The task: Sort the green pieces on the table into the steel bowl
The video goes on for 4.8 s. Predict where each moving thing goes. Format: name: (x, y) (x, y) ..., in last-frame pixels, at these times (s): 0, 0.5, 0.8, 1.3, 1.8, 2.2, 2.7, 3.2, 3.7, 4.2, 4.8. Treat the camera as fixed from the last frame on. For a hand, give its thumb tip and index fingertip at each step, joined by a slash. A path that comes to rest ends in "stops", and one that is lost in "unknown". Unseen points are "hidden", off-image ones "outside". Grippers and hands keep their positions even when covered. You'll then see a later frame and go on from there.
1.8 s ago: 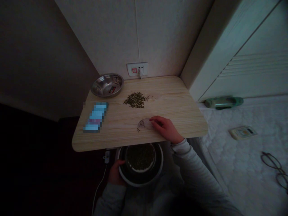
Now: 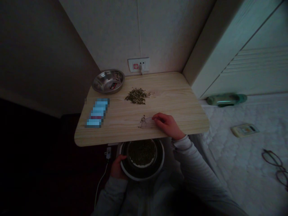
clear plastic scraper: (148, 122) (147, 122) (147, 122) (146, 122) (145, 123) (145, 123) (144, 124) (138, 131) (141, 129) (137, 122) (149, 105)
right hand: (156, 121)/(152, 120) (156, 121)/(152, 121) (155, 121)/(152, 120) (154, 122)/(151, 121) (154, 122)/(150, 121) (154, 122)/(150, 121) (153, 123)/(150, 122) (146, 129)/(143, 128) (150, 128)/(147, 126) (144, 123)/(146, 122) (155, 107)/(155, 109)

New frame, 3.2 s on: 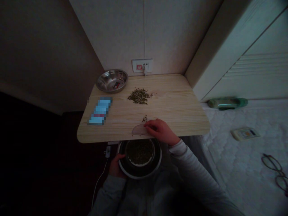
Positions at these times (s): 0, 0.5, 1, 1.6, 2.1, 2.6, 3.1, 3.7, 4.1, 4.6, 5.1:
clear plastic scraper: (140, 130) (143, 128) (139, 121) (152, 105) (153, 112) (151, 115) (150, 116) (149, 118) (151, 119) (153, 117) (152, 119)
right hand: (148, 129)/(144, 127) (152, 127)/(148, 126) (145, 122)/(147, 122) (157, 107)/(157, 109) (161, 113)/(158, 112) (160, 115)/(157, 114) (159, 116)/(156, 115) (157, 118)/(154, 117) (158, 118)/(156, 118) (161, 117)/(158, 117) (159, 119)/(157, 119)

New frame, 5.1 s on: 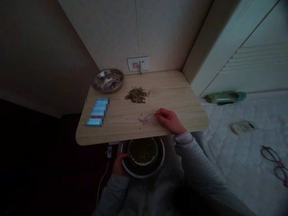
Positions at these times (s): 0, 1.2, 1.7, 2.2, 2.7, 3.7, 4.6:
clear plastic scraper: (150, 118) (149, 121) (147, 122) (148, 122) (154, 126) (149, 133) (135, 133)
right hand: (158, 117)/(156, 117) (156, 119)/(154, 120) (155, 120)/(153, 120) (156, 120)/(154, 121) (162, 125)/(161, 125) (156, 131)/(155, 131) (143, 132)/(141, 131)

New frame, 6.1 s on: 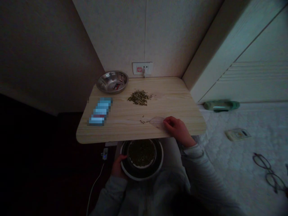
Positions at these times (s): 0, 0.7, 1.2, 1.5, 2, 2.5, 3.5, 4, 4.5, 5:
clear plastic scraper: (157, 122) (158, 105) (147, 112) (146, 116) (145, 116) (148, 112) (144, 109) (146, 114) (144, 118) (145, 116)
left hand: (129, 156)/(132, 152) (130, 156)/(130, 156) (129, 157)/(129, 157) (127, 157)/(128, 157) (128, 157)/(128, 157) (128, 157)/(130, 155) (127, 157)/(127, 156) (128, 158)/(128, 157) (128, 158)/(130, 153) (128, 158)/(130, 153)
right hand: (165, 123)/(164, 124) (164, 104)/(163, 104) (156, 110)/(154, 110) (153, 114)/(151, 115) (152, 115)/(151, 115) (156, 111)/(154, 111) (151, 108)/(148, 108) (154, 112)/(152, 112) (152, 117)/(150, 116) (153, 114)/(151, 115)

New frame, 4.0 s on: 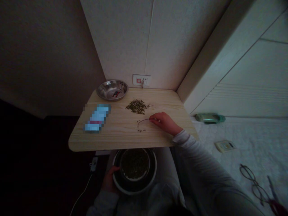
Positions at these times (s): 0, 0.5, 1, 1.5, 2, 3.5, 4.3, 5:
clear plastic scraper: (144, 122) (142, 127) (143, 125) (141, 126) (141, 124) (155, 110) (150, 125) (150, 130)
right hand: (151, 121)/(149, 121) (149, 126)/(147, 125) (151, 123)/(149, 124) (148, 124)/(147, 125) (148, 124)/(148, 125) (162, 111)/(162, 112) (157, 126)/(156, 127) (157, 131)/(156, 132)

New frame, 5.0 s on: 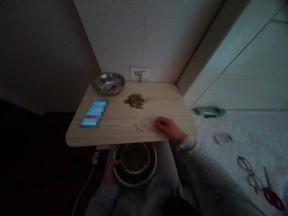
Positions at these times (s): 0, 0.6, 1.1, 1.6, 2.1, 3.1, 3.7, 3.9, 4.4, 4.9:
clear plastic scraper: (148, 124) (150, 130) (149, 129) (146, 131) (141, 138) (145, 127) (145, 131) (146, 131) (145, 134) (145, 134)
left hand: (123, 162)/(123, 159) (123, 161)/(123, 159) (123, 162)/(125, 156) (123, 161)/(125, 157) (124, 160)/(127, 156) (122, 161)/(125, 156) (122, 161)/(127, 154) (122, 161)/(127, 154) (123, 161)/(126, 155) (123, 161)/(125, 157)
right hand: (156, 125)/(155, 126) (158, 131)/(157, 131) (158, 130)/(157, 131) (154, 132)/(154, 133) (150, 139)/(149, 141) (153, 127)/(153, 128) (153, 131)/(152, 132) (154, 132)/(154, 133) (154, 135)/(153, 136) (154, 134)/(153, 135)

